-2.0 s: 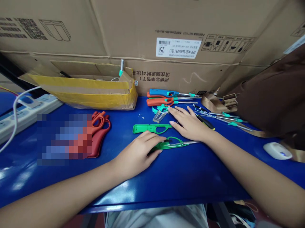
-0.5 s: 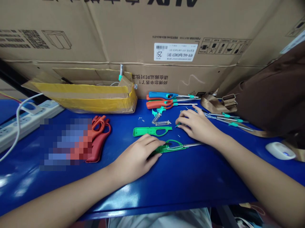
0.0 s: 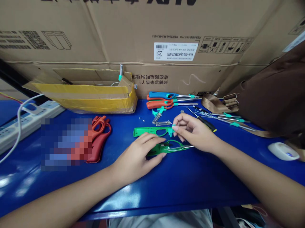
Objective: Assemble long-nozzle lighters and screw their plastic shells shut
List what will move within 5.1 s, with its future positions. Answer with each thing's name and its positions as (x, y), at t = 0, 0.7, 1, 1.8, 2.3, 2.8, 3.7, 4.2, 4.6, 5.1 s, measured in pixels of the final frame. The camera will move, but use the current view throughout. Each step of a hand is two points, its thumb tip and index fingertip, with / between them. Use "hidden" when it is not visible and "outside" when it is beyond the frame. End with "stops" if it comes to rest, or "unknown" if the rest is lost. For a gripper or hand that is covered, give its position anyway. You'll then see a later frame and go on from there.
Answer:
teal plastic trigger: (171, 130) (166, 142) (167, 143) (175, 142) (174, 141) (176, 143) (170, 142) (171, 146) stops
left hand: (165, 154)/(168, 142) (162, 147)/(163, 146) (162, 148)/(164, 146) (162, 152)/(166, 145) stops
right hand: (172, 127)/(175, 128) (171, 145)/(171, 145) (176, 146)/(174, 149) (183, 145)/(186, 150) (187, 143)/(186, 149) (191, 142)/(187, 148) (186, 144)/(180, 149) (185, 145)/(181, 151) (180, 148)/(181, 152) (182, 151)/(183, 151)

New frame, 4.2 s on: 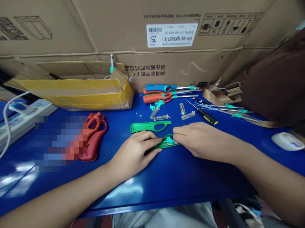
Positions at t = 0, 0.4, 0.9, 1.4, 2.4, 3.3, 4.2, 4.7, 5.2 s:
left hand: (161, 149)/(165, 142) (161, 150)/(166, 143) (160, 149)/(166, 142) (160, 150)/(166, 142) (160, 150)/(166, 142) (161, 151)/(167, 143) (160, 151)/(170, 148) stops
right hand: (184, 140)/(180, 146) (178, 143)/(180, 147) (181, 145)/(182, 146) (182, 143)/(185, 145) (192, 152)/(187, 157) (179, 143)/(180, 147) (180, 142)/(180, 147) (177, 142)/(181, 147) (180, 141)/(181, 145)

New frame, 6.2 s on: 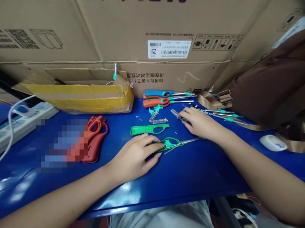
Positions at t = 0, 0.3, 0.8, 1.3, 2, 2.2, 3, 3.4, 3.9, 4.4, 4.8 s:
green lighter body with nozzle: (166, 145) (166, 145) (166, 145) (166, 146) (164, 147) (165, 147) (160, 150) (163, 147) (164, 145) stops
clear gas cartridge: (160, 121) (160, 121) (160, 121) (160, 121) (165, 122) (163, 124) (158, 143) (156, 141) (158, 143) stops
left hand: (160, 154)/(167, 148) (160, 154)/(167, 149) (160, 154)/(166, 150) (161, 157)/(168, 152) (158, 151)/(167, 143) (159, 151)/(167, 144) (157, 146)/(161, 145) (158, 145)/(157, 146) (160, 148)/(160, 149) (161, 148)/(163, 147) (160, 147)/(163, 144)
right hand: (184, 120)/(178, 120) (181, 122)/(175, 122) (181, 123)/(177, 120) (174, 119)/(165, 112) (170, 124)/(169, 122) (169, 127)/(170, 125) (163, 143)/(161, 140) (169, 150)/(165, 138) (176, 151)/(172, 152) (173, 146)/(174, 151) (170, 143)/(169, 146)

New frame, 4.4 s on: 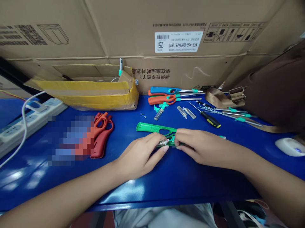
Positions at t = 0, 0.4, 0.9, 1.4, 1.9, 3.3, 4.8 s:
clear gas cartridge: (163, 143) (163, 143) (164, 144) (164, 145) (164, 144) (164, 144) (156, 141)
left hand: (166, 147)/(169, 146) (165, 146)/(168, 142) (167, 148)/(169, 144) (167, 149)/(169, 145) (167, 148)/(168, 145) (167, 149)/(169, 144) (164, 144)/(165, 139)
right hand: (179, 146)/(180, 150) (175, 142)/(175, 145) (172, 143)/(173, 147) (172, 143)/(172, 147) (172, 143)/(173, 148) (170, 142)/(172, 146) (174, 149)/(167, 140)

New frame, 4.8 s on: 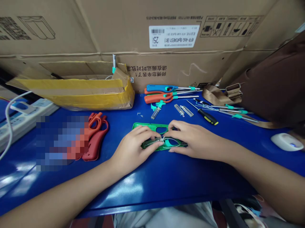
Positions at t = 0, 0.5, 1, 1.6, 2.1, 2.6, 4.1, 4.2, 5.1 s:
green lighter body with nozzle: (163, 144) (164, 141) (163, 140) (163, 142) (168, 141) (167, 141) (165, 140) stops
teal plastic trigger: (168, 143) (171, 138) (172, 137) (172, 138) (173, 139) (173, 140) (171, 138) stops
left hand: (162, 143)/(162, 139) (161, 146)/(161, 141) (159, 143)/(161, 141) (160, 145)/(161, 143) (159, 147)/(169, 141) (157, 148)/(171, 144) (153, 149)/(172, 143) stops
right hand: (172, 149)/(165, 139) (175, 144)/(169, 137) (176, 145)/(171, 137) (168, 137)/(169, 137) (180, 139)/(181, 140) (183, 143)/(182, 146) (180, 143)/(181, 143) (180, 141)/(181, 143) (178, 142)/(179, 145)

